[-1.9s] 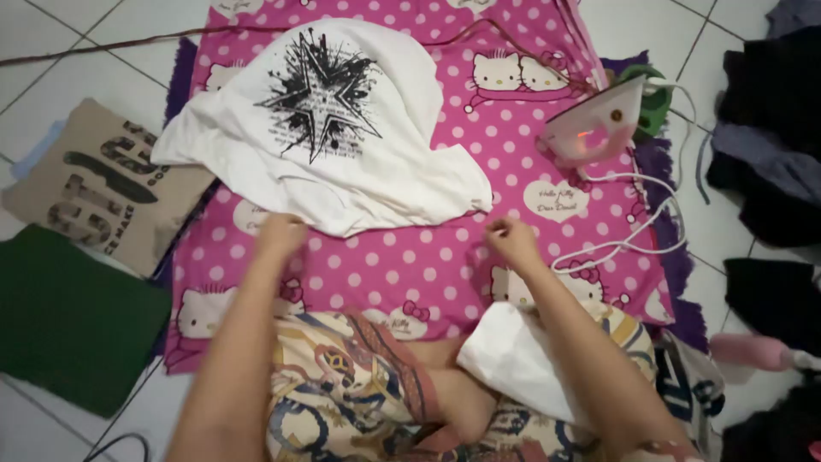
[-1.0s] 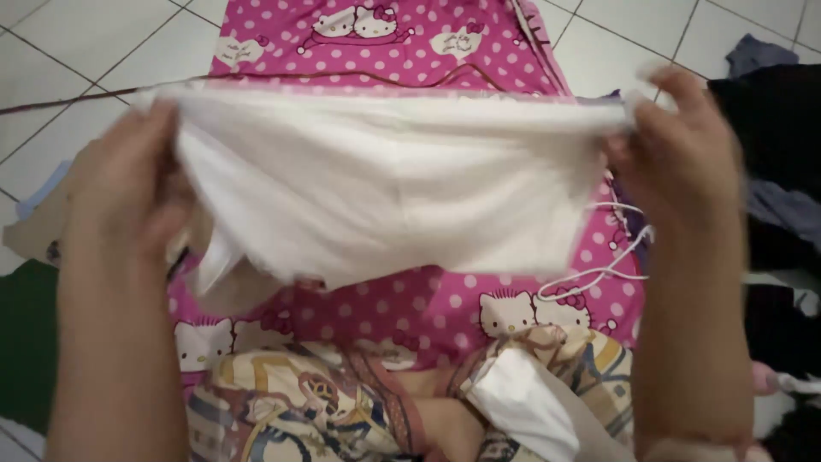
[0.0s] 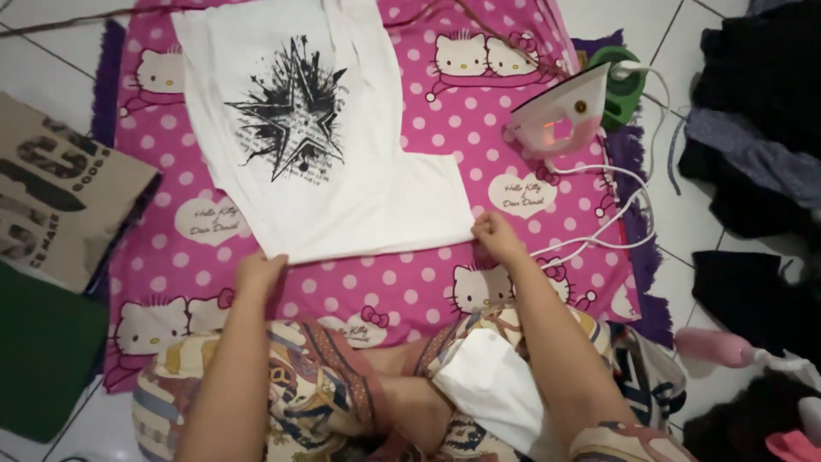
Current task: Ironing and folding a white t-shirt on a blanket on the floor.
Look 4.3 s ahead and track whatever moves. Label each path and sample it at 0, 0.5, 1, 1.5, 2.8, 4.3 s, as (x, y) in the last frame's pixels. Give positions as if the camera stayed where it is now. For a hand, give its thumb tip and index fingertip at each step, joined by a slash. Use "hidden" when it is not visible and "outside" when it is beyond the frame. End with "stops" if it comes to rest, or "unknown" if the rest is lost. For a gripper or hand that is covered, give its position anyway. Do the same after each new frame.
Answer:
white printed t-shirt: (321, 141) (312, 144) (310, 144) (304, 141) (312, 143) (289, 143)
pink and white iron: (559, 121) (559, 121) (449, 232) (406, 224) (503, 204) (573, 159)
right hand: (474, 229)/(478, 226) (558, 156)/(613, 153) (451, 208)/(473, 214) (407, 192)/(427, 208) (498, 177)/(519, 184) (451, 211)/(441, 210)

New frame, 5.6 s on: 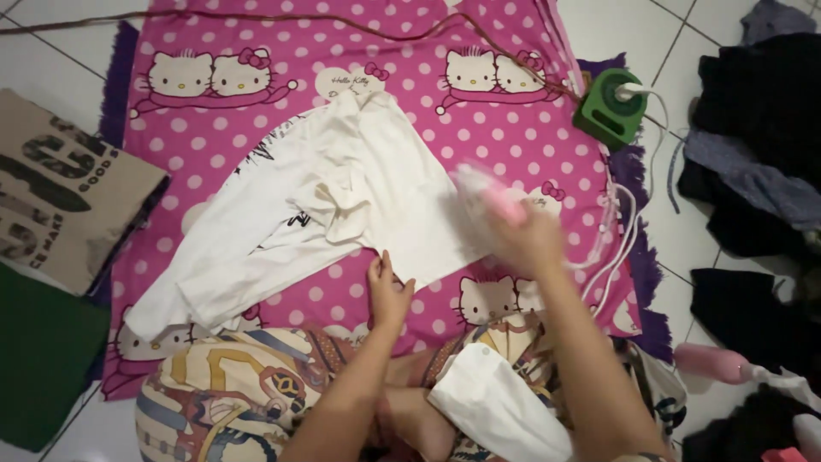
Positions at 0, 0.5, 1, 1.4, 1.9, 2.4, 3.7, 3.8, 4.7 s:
white printed t-shirt: (314, 212) (314, 212) (314, 212) (314, 212) (310, 207) (326, 302) (327, 195) (332, 197) outside
pink and white iron: (494, 216) (462, 229) (422, 262) (519, 200) (594, 202) (602, 213) stops
left hand: (413, 281)/(385, 250) (411, 282)/(382, 252) (341, 235)/(315, 222) (419, 248)/(423, 235) (459, 248)/(461, 243) outside (336, 177)/(319, 167) (355, 179)/(337, 156) unknown
right hand: (495, 211)/(510, 208) (448, 206)/(469, 216) (406, 257)/(434, 254) (511, 179)/(527, 196) (587, 218)/(598, 213) (368, 303)/(339, 288) (510, 241)/(509, 244) (518, 239)/(517, 240) outside

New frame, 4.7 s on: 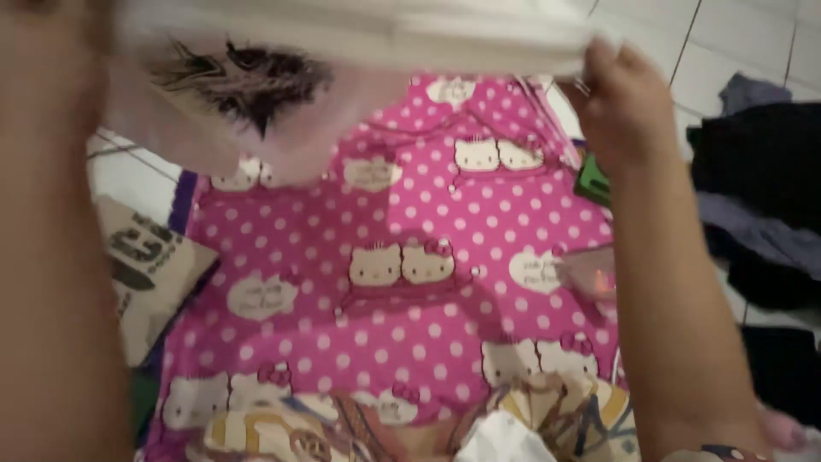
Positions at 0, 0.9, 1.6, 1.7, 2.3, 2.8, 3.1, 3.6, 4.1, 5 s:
white printed t-shirt: (289, 71) (345, 201) (363, 197) (353, 204) (343, 209) (346, 207) (351, 202) (352, 203) (346, 203) (342, 207)
right hand: (601, 51)/(584, 57) (500, 296)/(504, 296) (525, 257)/(522, 263) (502, 288)/(500, 293) (504, 311)/(515, 311) (479, 249)/(490, 239) (485, 238)/(495, 227) (494, 266)/(512, 258) (493, 300)/(508, 292) (475, 265)/(485, 256)

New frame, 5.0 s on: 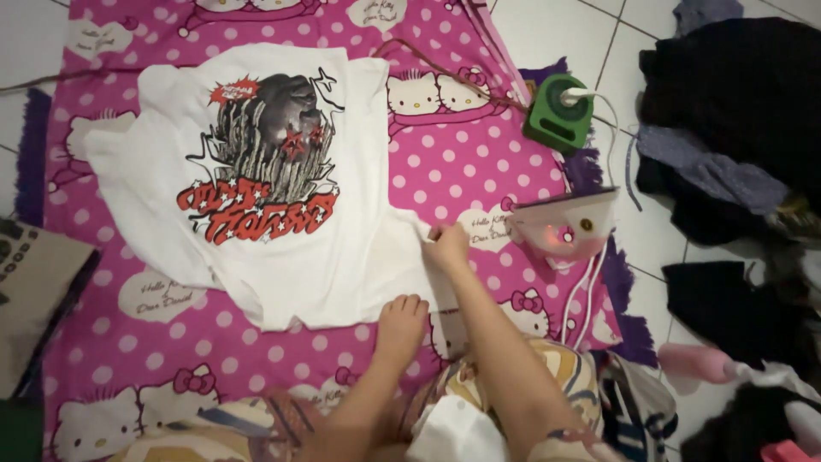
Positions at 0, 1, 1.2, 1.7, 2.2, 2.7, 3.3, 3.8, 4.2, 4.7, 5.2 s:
white printed t-shirt: (263, 190) (259, 188) (259, 188) (259, 188) (259, 188) (259, 188) (259, 188) (259, 188) (259, 188) (264, 184) (196, 204)
pink and white iron: (562, 228) (562, 228) (562, 228) (562, 225) (419, 290) (404, 307) (398, 292) (551, 228) (559, 208) stops
left hand: (421, 319)/(423, 308) (447, 311)/(451, 297) (427, 324)/(429, 297) (336, 324)/(344, 309) (329, 315)/(333, 313) (328, 314)/(335, 309) (320, 312)/(326, 306) (315, 320)/(316, 310) (309, 319)/(302, 306) (272, 296)/(263, 289) (92, 1)/outside
right hand: (429, 241)/(440, 229) (431, 221)/(445, 213) (413, 237)/(429, 209) (543, 238)/(571, 253) (419, 259)/(426, 254) (406, 266)/(423, 280) (391, 254)/(412, 261) (524, 193)/(541, 207) (551, 220)/(565, 211) (418, 286)/(417, 279) (374, 263)/(363, 259)

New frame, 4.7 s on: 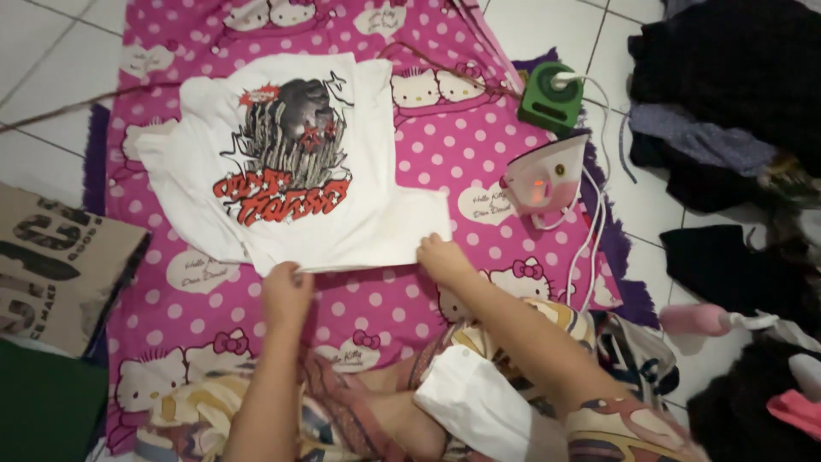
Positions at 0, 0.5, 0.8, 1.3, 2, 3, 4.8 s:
white printed t-shirt: (289, 173) (234, 181) (288, 187) (291, 202) (285, 208) (285, 208) (220, 51)
pink and white iron: (545, 180) (545, 180) (545, 180) (545, 180) (482, 199) (397, 281) (571, 145)
left hand: (296, 269)/(289, 264) (165, 20)/outside (367, 197)/(340, 189) (376, 272)/(362, 259) (375, 287)/(356, 267) (312, 267)/(285, 258) unknown
right hand: (425, 261)/(424, 256) (378, 217)/(369, 217) (448, 219)/(444, 222) (443, 233)/(449, 232) (485, 203)/(505, 196) (397, 277)/(414, 272) (459, 122)/(466, 105)

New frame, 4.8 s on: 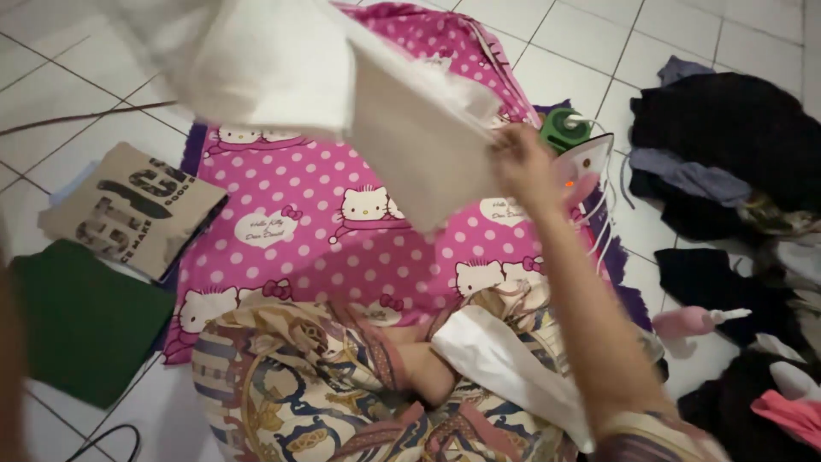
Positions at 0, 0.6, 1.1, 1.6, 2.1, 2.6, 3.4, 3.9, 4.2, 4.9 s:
white printed t-shirt: (321, 83) (368, 185) (301, 52) (389, 189) (397, 214) (404, 233) (416, 219) (408, 212) (406, 213) (399, 210)
right hand: (492, 147)/(498, 135) (571, 71)/(571, 48) (627, 66)/(624, 55) (511, 266)/(506, 261) (525, 310)/(521, 305) (498, 171)/(505, 172) (507, 110)/(513, 111) (524, 248)/(530, 242) (526, 282)/(540, 285) (521, 302)/(530, 304)

